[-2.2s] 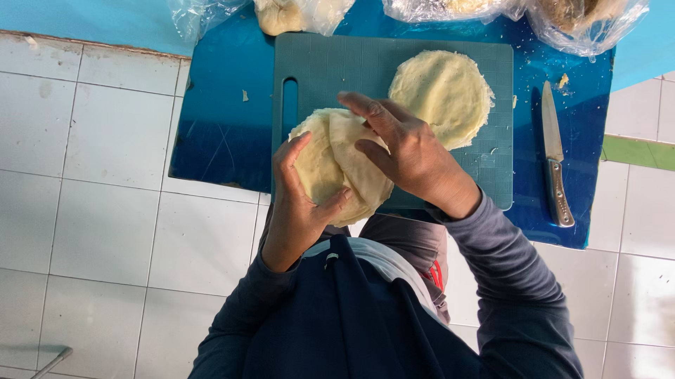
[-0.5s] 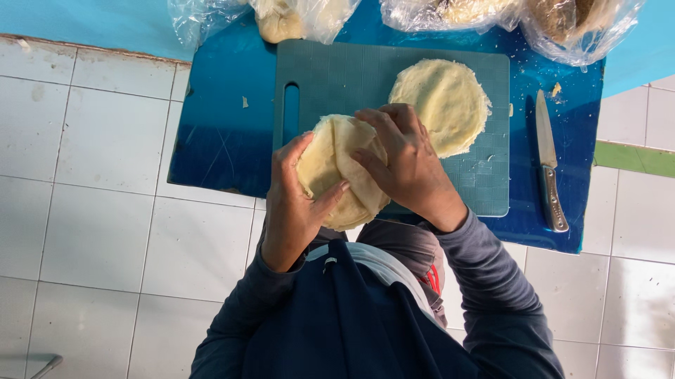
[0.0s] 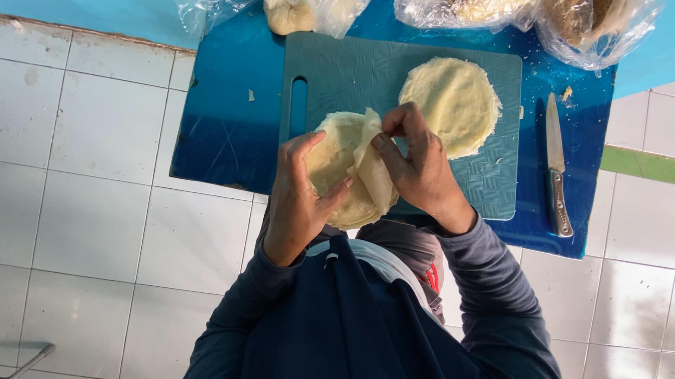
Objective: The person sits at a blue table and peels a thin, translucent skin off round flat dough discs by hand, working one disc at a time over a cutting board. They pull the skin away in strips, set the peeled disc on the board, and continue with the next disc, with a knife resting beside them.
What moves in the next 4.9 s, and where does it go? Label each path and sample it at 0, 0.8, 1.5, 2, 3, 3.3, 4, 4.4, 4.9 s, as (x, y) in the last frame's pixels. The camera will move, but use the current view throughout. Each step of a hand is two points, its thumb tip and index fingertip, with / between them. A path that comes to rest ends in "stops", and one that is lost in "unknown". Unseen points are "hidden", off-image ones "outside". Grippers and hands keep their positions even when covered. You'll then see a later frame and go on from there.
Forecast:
thin translucent dough wrapper: (374, 163) (384, 158) (411, 152) (423, 171) (460, 222) (485, 243) (456, 181) (537, 13) (450, 103)
left hand: (354, 182)/(319, 133) (354, 177)/(353, 155) (352, 175)/(349, 156) (354, 168)/(360, 149) (504, 193)/(503, 191) (536, 209)/(517, 225) (473, 174)/(476, 143) (478, 42)/(474, 29) (400, 127)/(401, 127)
right hand: (378, 139)/(386, 131) (390, 146)/(401, 121) (441, 129)/(463, 99) (458, 177)/(486, 158) (481, 242)/(524, 235) (523, 249)/(577, 231) (511, 185)/(524, 169) (541, 76)/(549, 70) (451, 154)/(448, 141)

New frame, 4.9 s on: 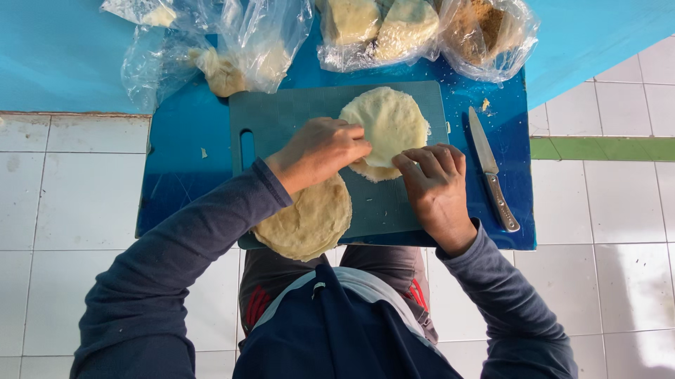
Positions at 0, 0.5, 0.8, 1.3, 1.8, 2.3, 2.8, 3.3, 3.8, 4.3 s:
thin translucent dough wrapper: hidden hidden hidden hidden hidden (309, 199) (310, 201) (315, 205) (311, 226) (323, 291)
left hand: (355, 154)/(355, 155) (339, 169)/(342, 160) (264, 170)/(259, 154) (306, 246)/(307, 218) (304, 244)/(304, 227) (290, 177)/(280, 153) (298, 173)/(292, 144) (301, 185)/(308, 176) (302, 254)/(304, 244) (315, 340)/(312, 329)
right hand: (406, 171)/(398, 160) (400, 180)/(397, 168) (368, 200)/(368, 185) (337, 239)/(328, 219) (329, 249)/(319, 227) (330, 170)/(326, 143) (329, 169)/(325, 163) (334, 184)/(331, 172) (329, 254)/(321, 238) (346, 318)/(340, 307)

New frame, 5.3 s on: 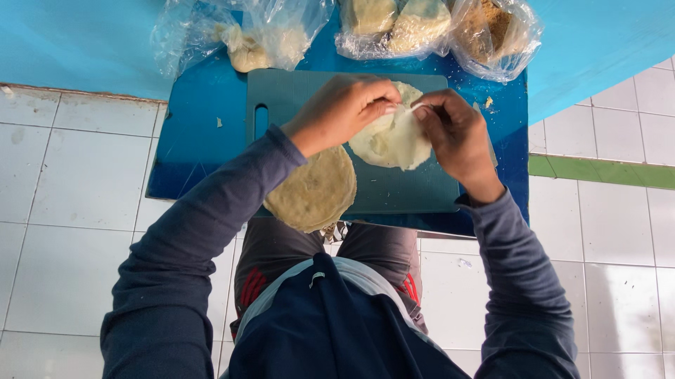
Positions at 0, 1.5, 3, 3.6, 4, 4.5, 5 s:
stack of round dough wrappers: (310, 187) (310, 187) (303, 151) (309, 172) (316, 180) (319, 181) (308, 185)
left hand: (394, 106)/(395, 98) (285, 136)/(283, 123) (274, 178)/(279, 159) (297, 209)/(295, 203) (301, 230)/(297, 221) (313, 239)/(307, 225) (292, 237)/(289, 228)
right hand: (420, 113)/(421, 110) (358, 152)/(357, 133) (304, 120)/(296, 94) (304, 229)/(311, 201) (307, 242)/(321, 213) (320, 231)/(326, 218) (315, 225)/(320, 217)

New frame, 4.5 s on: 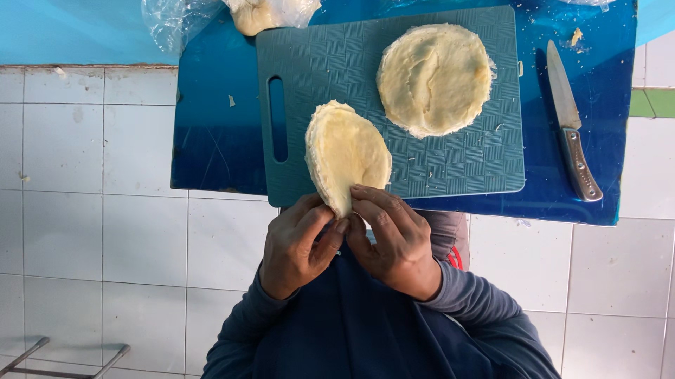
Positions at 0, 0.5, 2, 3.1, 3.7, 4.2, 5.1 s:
stack of round dough wrappers: (348, 158) (336, 163) (340, 174) (343, 176) (315, 177) (293, 154) (298, 142)
thin stack of round dough wrappers: hidden hidden hidden hidden (347, 171) (368, 149) (335, 143)
left hand: (345, 221)/(338, 206) (323, 217)/(320, 207) (322, 212)/(320, 145) (344, 196)/(328, 170) (308, 188)/(292, 164) (272, 157)/(244, 139) (324, 176)/(326, 160)
right hand: (352, 213)/(357, 201) (346, 206)/(350, 200) (367, 145)/(367, 105) (355, 185)/(363, 158) (364, 166)/(356, 162) (407, 143)/(401, 137) (344, 182)/(348, 171)

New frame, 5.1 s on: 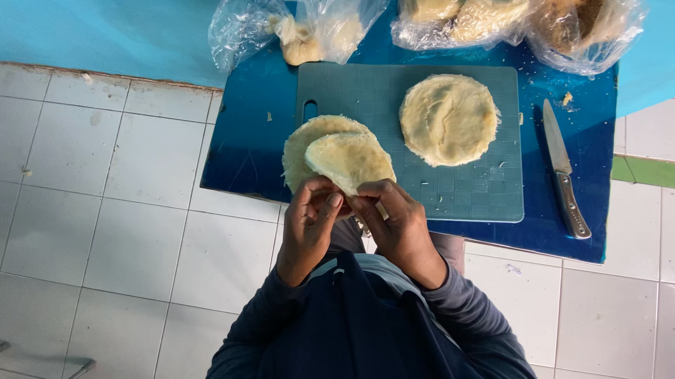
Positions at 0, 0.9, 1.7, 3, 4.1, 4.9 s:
thin stack of round dough wrappers: (351, 166) (356, 174) (356, 176) (360, 201) (374, 191) (370, 190)
left hand: (338, 195)/(340, 182) (347, 211)/(341, 200) (338, 214)/(322, 192) (313, 209)/(324, 193) (359, 231)/(356, 224) (352, 226)/(346, 220)
right hand: (356, 202)/(361, 193) (365, 207)/(361, 206) (355, 208)/(355, 197) (346, 247)/(349, 234) (375, 230)/(378, 229) (373, 212)/(388, 217)

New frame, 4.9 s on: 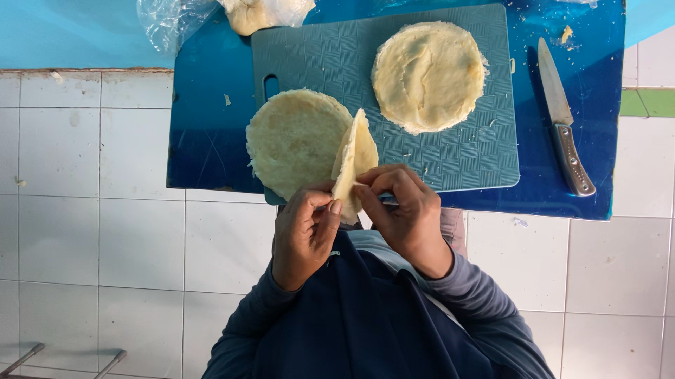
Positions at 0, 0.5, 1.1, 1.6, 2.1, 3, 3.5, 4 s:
thin stack of round dough wrappers: (354, 165) (349, 167) (334, 174) (329, 183) (328, 178) (323, 193) (308, 193) (271, 188)
thin translucent dough wrapper: hidden hidden (342, 178) (337, 184) (346, 180) (360, 171) (366, 180) (423, 163)
left hand: (340, 206)/(333, 200) (333, 204)/(328, 202) (305, 208)/(302, 204) (314, 189)/(300, 186) (321, 200)/(298, 199) (292, 182)/(286, 172) (258, 188)/(252, 183) (216, 178)/(222, 173)
right hand: (360, 188)/(375, 192) (367, 179)/(358, 180) (339, 165)/(351, 147) (346, 179)/(347, 172) (334, 197)/(343, 168) (386, 150)/(386, 142) (408, 146)/(398, 151) (476, 124)/(453, 111)

